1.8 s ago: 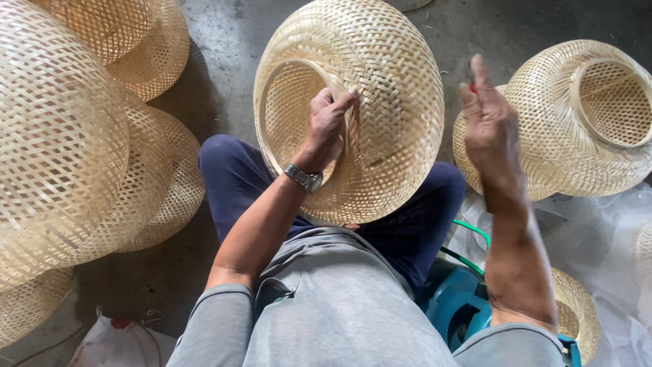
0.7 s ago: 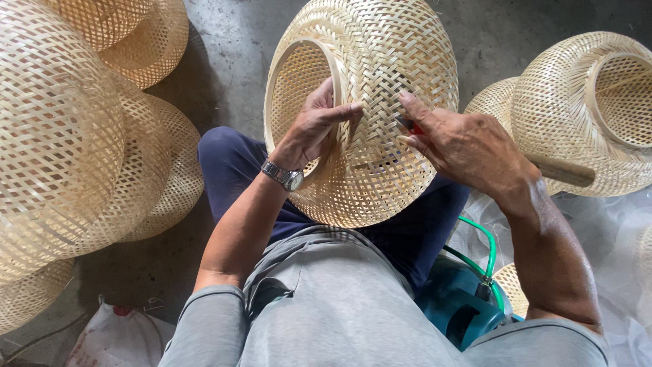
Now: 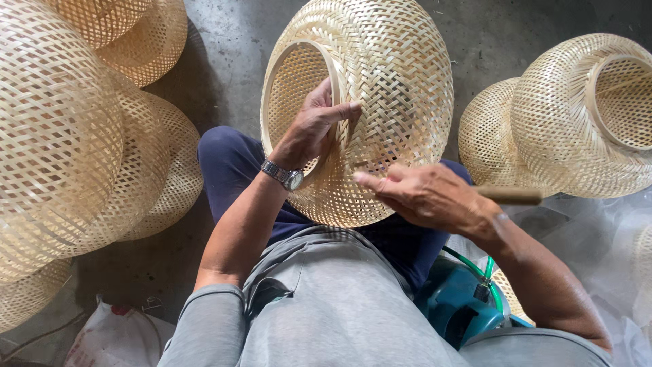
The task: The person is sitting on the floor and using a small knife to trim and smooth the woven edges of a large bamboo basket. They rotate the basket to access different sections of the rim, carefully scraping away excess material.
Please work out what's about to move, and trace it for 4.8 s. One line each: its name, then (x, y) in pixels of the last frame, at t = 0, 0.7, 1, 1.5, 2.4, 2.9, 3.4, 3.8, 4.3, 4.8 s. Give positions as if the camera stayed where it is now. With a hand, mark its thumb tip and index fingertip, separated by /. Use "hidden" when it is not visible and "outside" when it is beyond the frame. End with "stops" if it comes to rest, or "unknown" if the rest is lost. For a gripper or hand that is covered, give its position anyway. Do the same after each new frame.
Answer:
knife with red collar and wooden handle: (381, 181) (412, 136) (411, 135) (406, 132) (422, 126) (420, 121) (421, 126) (427, 121) (487, 96) (417, 126)
left hand: (355, 105)/(358, 74) (354, 110)/(360, 89) (357, 110)/(364, 86) (357, 108)/(364, 84) (357, 103)/(362, 84) (359, 101)/(365, 81) (357, 99)/(362, 84) stops
right hand: (379, 189)/(353, 171) (401, 147)/(413, 98) (401, 145)/(411, 96) (393, 142)/(385, 105) (417, 140)/(410, 94) (414, 139)/(397, 102) (413, 139)/(396, 108) (420, 129)/(413, 95) (488, 89)/(501, 47) (409, 139)/(405, 90)

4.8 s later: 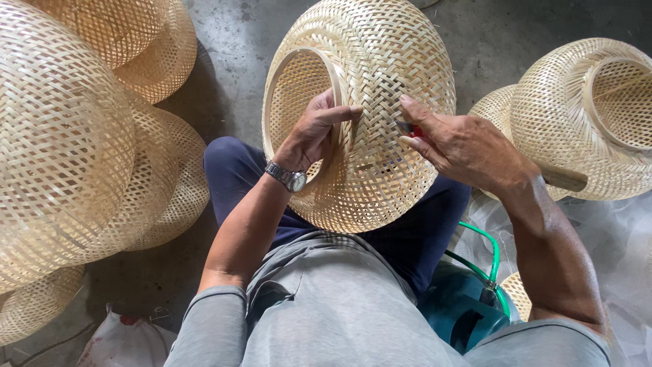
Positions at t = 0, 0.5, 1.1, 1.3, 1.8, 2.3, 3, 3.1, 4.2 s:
knife with red collar and wooden handle: (416, 131) (412, 130) (425, 137) (427, 139) (447, 137) (464, 135) (425, 143) stops
left hand: (356, 108)/(360, 93) (356, 108)/(360, 93) (361, 114)/(367, 87) (357, 104)/(365, 93) (324, 80)/(342, 81) (331, 86)/(338, 95) (345, 94)/(352, 96) (351, 97)/(358, 92) (370, 108)/(380, 101)
right hand: (408, 144)/(403, 96) (404, 147)/(388, 119) (420, 153)/(397, 127) (419, 159)/(398, 130) (492, 94)/(494, 60) (455, 136)/(479, 103) (418, 151)/(423, 120) (416, 152)/(417, 123) (412, 160)/(400, 130)

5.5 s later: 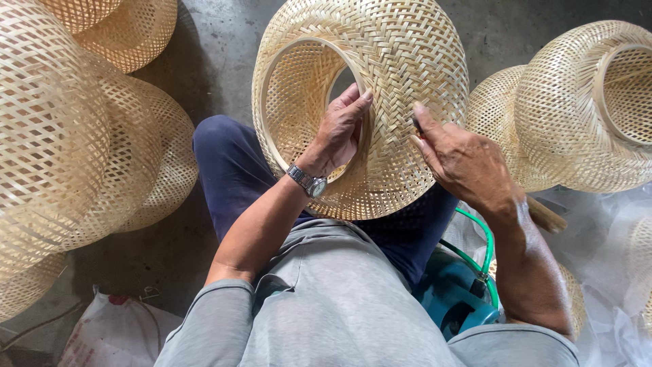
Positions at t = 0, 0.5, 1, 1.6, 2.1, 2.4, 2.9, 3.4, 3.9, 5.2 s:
round woven bamboo basket: (361, 105) (360, 104) (361, 104) (359, 101) (357, 99) (356, 93) (358, 91) (357, 92) (355, 96) (353, 97)
knife with red collar and wooden handle: (422, 131) (475, 113) (414, 143) (482, 111) (448, 133) (450, 133) (436, 129) (456, 122) (447, 127) (427, 113)
left hand: (368, 91)/(379, 85) (365, 94)/(377, 84) (367, 93)/(380, 86) (350, 77)/(362, 89) (330, 66)/(335, 80) (322, 71)/(338, 73) (326, 73)/(345, 75) (326, 75)/(346, 76) (324, 76)/(343, 76) (340, 89)/(356, 85)
right hand: (416, 143)/(420, 107) (467, 111)/(475, 77) (405, 152)/(410, 109) (472, 108)/(486, 75) (439, 139)/(454, 100) (441, 139)/(461, 101) (424, 135)/(445, 92) (447, 124)/(452, 94) (440, 131)/(443, 105) (419, 117)/(434, 75)

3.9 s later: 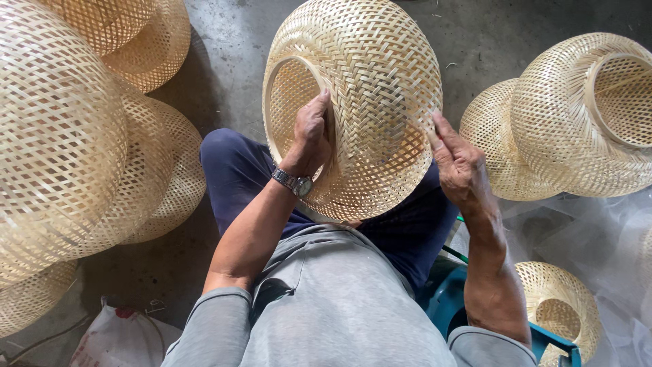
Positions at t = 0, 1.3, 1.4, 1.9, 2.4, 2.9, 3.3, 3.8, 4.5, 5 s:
round woven bamboo basket: (352, 109) (350, 110) (351, 109) (371, 111) (372, 116) (369, 116) stops
knife with red collar and wooden handle: (439, 135) (420, 122) (425, 121) (440, 133) (436, 140) (434, 138) (484, 108) (432, 139) (474, 104) (440, 139)
left hand: (323, 91)/(341, 91) (338, 103)/(353, 98) (338, 101)/(354, 97) (353, 84)/(365, 96) (354, 88)/(367, 94) (352, 91)/(364, 99) (351, 92)/(362, 101) (354, 89)/(365, 101) (349, 89)/(362, 98) (348, 94)/(360, 97)
right hand: (433, 138)/(435, 114) (411, 125)/(424, 87) (416, 129)/(431, 88) (432, 149)/(429, 105) (430, 155)/(421, 111) (424, 150)/(407, 125) (477, 113)/(473, 71) (425, 151)/(418, 113) (463, 103)/(458, 65) (433, 148)/(434, 103)

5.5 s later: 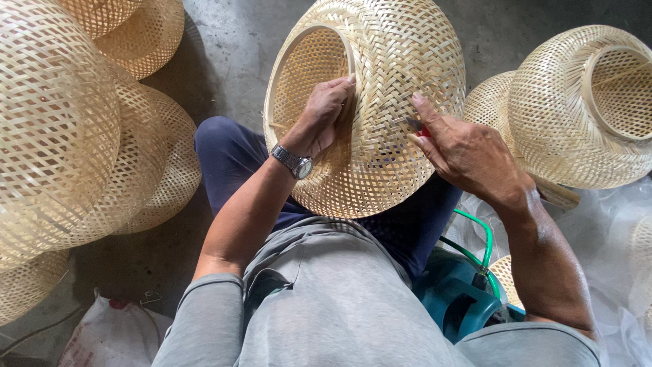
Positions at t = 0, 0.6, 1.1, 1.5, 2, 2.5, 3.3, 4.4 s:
knife with red collar and wooden handle: (423, 131) (445, 120) (448, 116) (426, 126) (429, 132) (429, 117) (425, 107) (432, 105)
left hand: (350, 78)/(365, 86) (351, 76)/(367, 82) (349, 75)/(360, 72) (348, 75)/(363, 77) (328, 64)/(362, 70) (333, 65)/(373, 84) (338, 70)/(376, 90) (353, 82)/(366, 83)
right hand: (414, 142)/(416, 96) (431, 124)/(425, 88) (438, 120)/(446, 80) (417, 134)/(424, 92) (419, 142)/(428, 97) (416, 131)/(429, 75) (420, 116)/(409, 86) (424, 119)/(424, 69)

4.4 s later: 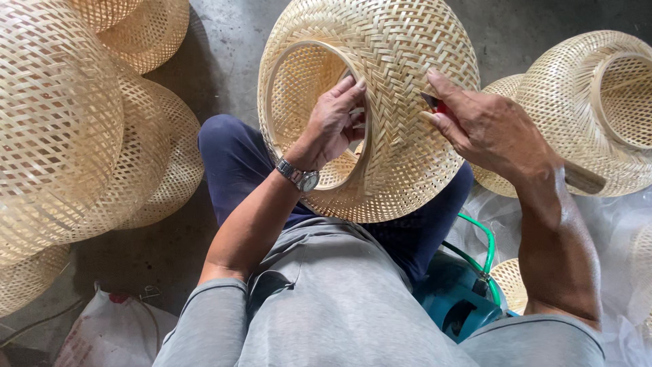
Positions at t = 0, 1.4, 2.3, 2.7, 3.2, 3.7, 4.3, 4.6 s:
knife with red collar and wooden handle: (439, 107) (430, 127) (436, 129) (436, 129) (437, 130) (430, 128) (435, 131) (438, 135)
left hand: (360, 82)/(373, 84) (361, 98)/(367, 86) (363, 104)/(370, 91) (350, 99)/(362, 93) (343, 94)/(357, 90) (344, 96)/(357, 91) (345, 96)/(359, 97) (347, 98)/(361, 100)
right hand: (430, 121)/(431, 71) (420, 140)/(429, 92) (426, 146)/(411, 118) (496, 91)/(504, 52) (426, 143)/(438, 91) (420, 139)/(423, 94) (423, 145)/(410, 116) (425, 151)/(413, 119)

